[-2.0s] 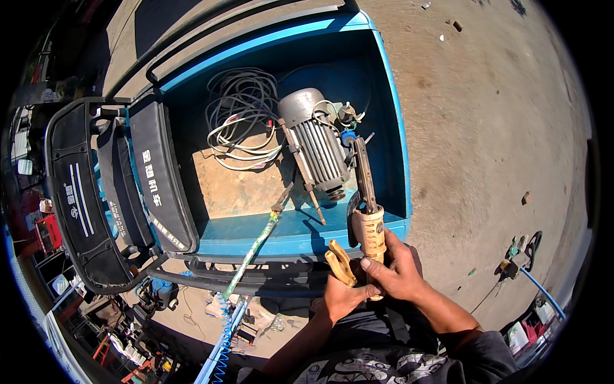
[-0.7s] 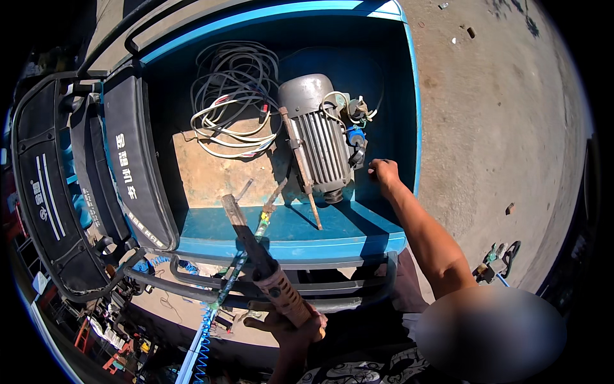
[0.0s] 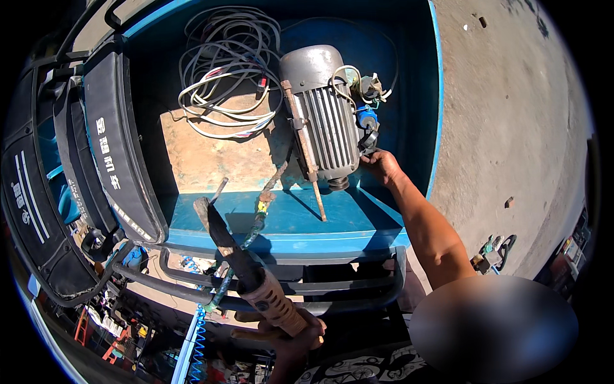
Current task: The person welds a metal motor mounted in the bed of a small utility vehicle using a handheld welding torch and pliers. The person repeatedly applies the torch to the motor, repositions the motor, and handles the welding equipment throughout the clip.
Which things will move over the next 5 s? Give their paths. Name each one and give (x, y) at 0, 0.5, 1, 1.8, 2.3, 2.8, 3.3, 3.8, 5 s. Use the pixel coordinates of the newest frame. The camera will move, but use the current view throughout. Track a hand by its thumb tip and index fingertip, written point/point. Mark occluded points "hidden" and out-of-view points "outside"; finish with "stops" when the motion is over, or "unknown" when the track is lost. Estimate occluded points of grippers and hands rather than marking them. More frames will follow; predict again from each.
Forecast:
welding electrode holder with cream handle: (257, 283) (259, 280) (262, 275) (267, 271) (271, 263) (269, 261) (263, 260) (260, 286) (408, 319)
yellow-handled pliers: (251, 328) (250, 327) (250, 322) (257, 321) (257, 315) (255, 312) (255, 312) (258, 328) (378, 350)
left hand: (320, 326)/(294, 304) (316, 322)/(293, 302) (317, 320)/(293, 299) (316, 318)/(301, 309) (314, 315)/(302, 304) (312, 313)/(300, 300) (310, 313)/(298, 296) (319, 325)/(309, 316) (385, 357)/(384, 346)
right hand: (370, 159)/(365, 152) (361, 161)/(352, 156) (372, 125)/(355, 125) (365, 134)/(360, 136) (364, 134)/(359, 137) (364, 138)/(358, 140) (367, 139)/(363, 144) (363, 140)/(357, 141) (374, 371)/(378, 348)

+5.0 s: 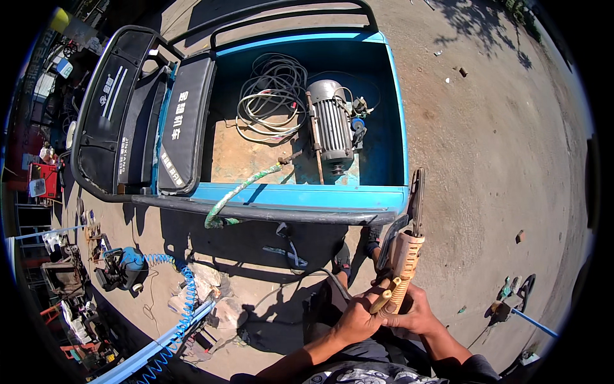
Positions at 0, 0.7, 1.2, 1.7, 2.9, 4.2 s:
welding electrode holder with cream handle: (410, 245) (445, 237) (440, 238) (448, 239) hidden hidden
yellow-handled pliers: (383, 298) (371, 298) (396, 293) (432, 256) (387, 167) (364, 193)
grey electric motor: (331, 125) (331, 125) (331, 125) (331, 125) (331, 125) (344, 130)
left hand: (393, 306)/(390, 297) (379, 300)/(378, 303) (405, 293)/(403, 298) (449, 260)/(444, 267) (388, 153)/(400, 160) (358, 187)/(359, 181)
right hand: (380, 322)/(382, 286) (436, 249)/(436, 250) (433, 252)/(435, 253) (452, 271)/(451, 271) (398, 63)/(396, 70) (331, 86)/(336, 96)

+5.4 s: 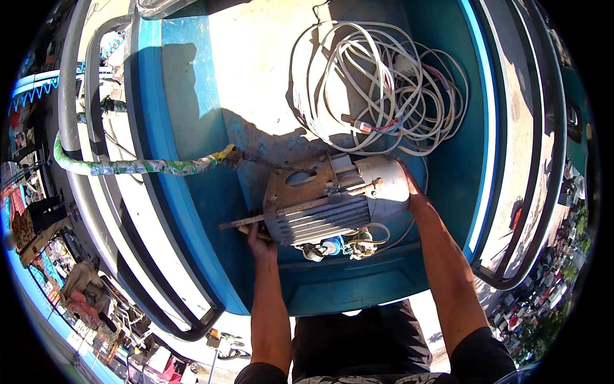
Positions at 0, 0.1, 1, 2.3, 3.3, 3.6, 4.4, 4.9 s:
yellow-handled pliers: (253, 230) (253, 229) (246, 227) (246, 230) (232, 208) (231, 204) (230, 209) (227, 207)
grey electric motor: (334, 204) (334, 203) (337, 206) (340, 214) (331, 194) (329, 189) stops
left hand: (253, 221)/(256, 213) (251, 221)/(257, 212) (252, 224)/(252, 208) (257, 222)/(264, 222) (242, 199)/(252, 204) (240, 197)/(251, 201) (242, 195)/(249, 200) (237, 195)/(245, 203)
right hand: (398, 157)/(381, 165) (398, 159)/(380, 167) (399, 183)/(388, 184) (416, 188)/(399, 190) (402, 146)/(397, 170) (400, 141)/(401, 157) (400, 142)/(396, 148) (400, 149)/(397, 150)

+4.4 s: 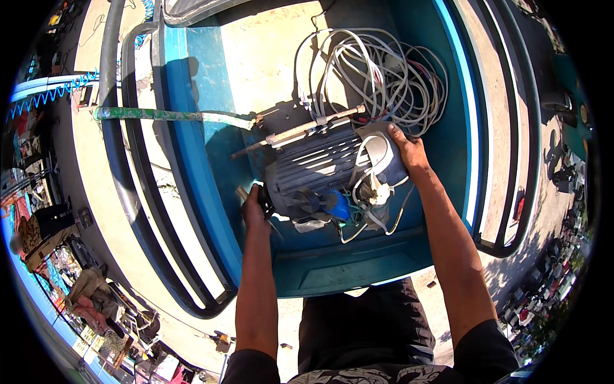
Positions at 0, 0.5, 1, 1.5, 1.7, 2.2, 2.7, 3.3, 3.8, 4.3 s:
yellow-handled pliers: (244, 197) (241, 195) (239, 194) (239, 191) (238, 184) (242, 185) (244, 186) (246, 202) (262, 239) (261, 236)
grey electric motor: (332, 175) (330, 172) (330, 171) (329, 168) (327, 163) (323, 149) (329, 153) (334, 162) (346, 209) (345, 212)
left hand: (255, 184)/(261, 189) (250, 183)/(257, 191) (248, 181)/(254, 187) (248, 179)/(254, 184) (247, 173)/(253, 177) (249, 172)/(256, 175) (250, 174)/(256, 176) (253, 192)/(256, 188) (270, 230)/(273, 222) (269, 228)/(272, 223)
right hand: (391, 127)/(390, 135) (392, 132)/(391, 137) (390, 133)/(389, 139) (392, 130)/(392, 136) (390, 121)/(391, 130) (385, 114)/(396, 126) (374, 97)/(371, 112) (389, 118)/(380, 117) (406, 179)/(399, 164) (404, 182)/(393, 175)

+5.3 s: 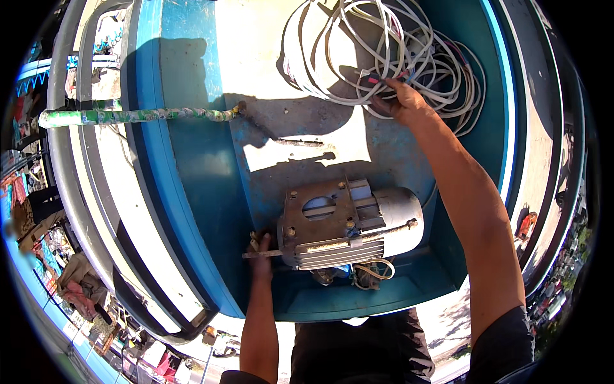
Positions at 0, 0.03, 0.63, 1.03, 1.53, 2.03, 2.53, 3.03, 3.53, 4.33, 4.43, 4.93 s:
yellow-handled pliers: (254, 242) (254, 241) (256, 240) (256, 239) (255, 236) (260, 247) (251, 245) (238, 212) (238, 201) (238, 211) (237, 211) (240, 220)
grey electric motor: (347, 226) (349, 226) (350, 228) (349, 227) (346, 225) (352, 239) (350, 234) (337, 193) (336, 182) (335, 182) (334, 182) (335, 177)
coiled white power cable: (384, 58) (390, 46) (395, 50) stops
left hand: (268, 235)/(268, 230) (268, 235)/(268, 230) (267, 233)/(268, 227) (268, 232)/(269, 228) (268, 231)/(270, 225) (270, 240)/(274, 236) (264, 238)/(270, 240) (252, 205)/(258, 207) (249, 192)/(254, 193) (248, 200)/(250, 199) (248, 200)/(251, 200) (249, 207)/(251, 207)
right hand: (387, 74)/(382, 73) (388, 57)/(383, 56) (420, 180)/(415, 182) (413, 204)/(400, 207) (410, 209)/(401, 208) (420, 215)/(411, 215) (431, 199)/(412, 208) (419, 140)/(414, 162) (411, 124)/(407, 140) (411, 126)/(409, 137) (410, 125)/(408, 136) (414, 135)/(416, 137)

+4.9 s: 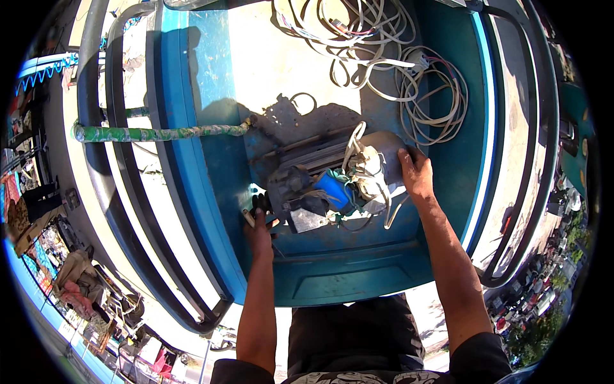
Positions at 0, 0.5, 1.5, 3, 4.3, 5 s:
yellow-handled pliers: (250, 220) (254, 225) (251, 233) (286, 349) (278, 369) (189, 340)
left hand: (259, 208)/(260, 208) (263, 215)/(262, 212) (259, 220)/(260, 217) (291, 347)/(283, 340) (266, 364)/(271, 361) (180, 331)/(187, 333)
right hand: (403, 148)/(405, 149) (364, 123)/(362, 128) (405, 169)/(401, 175) (371, 308)/(372, 305) (320, 321)/(320, 315) (200, 284)/(211, 279)

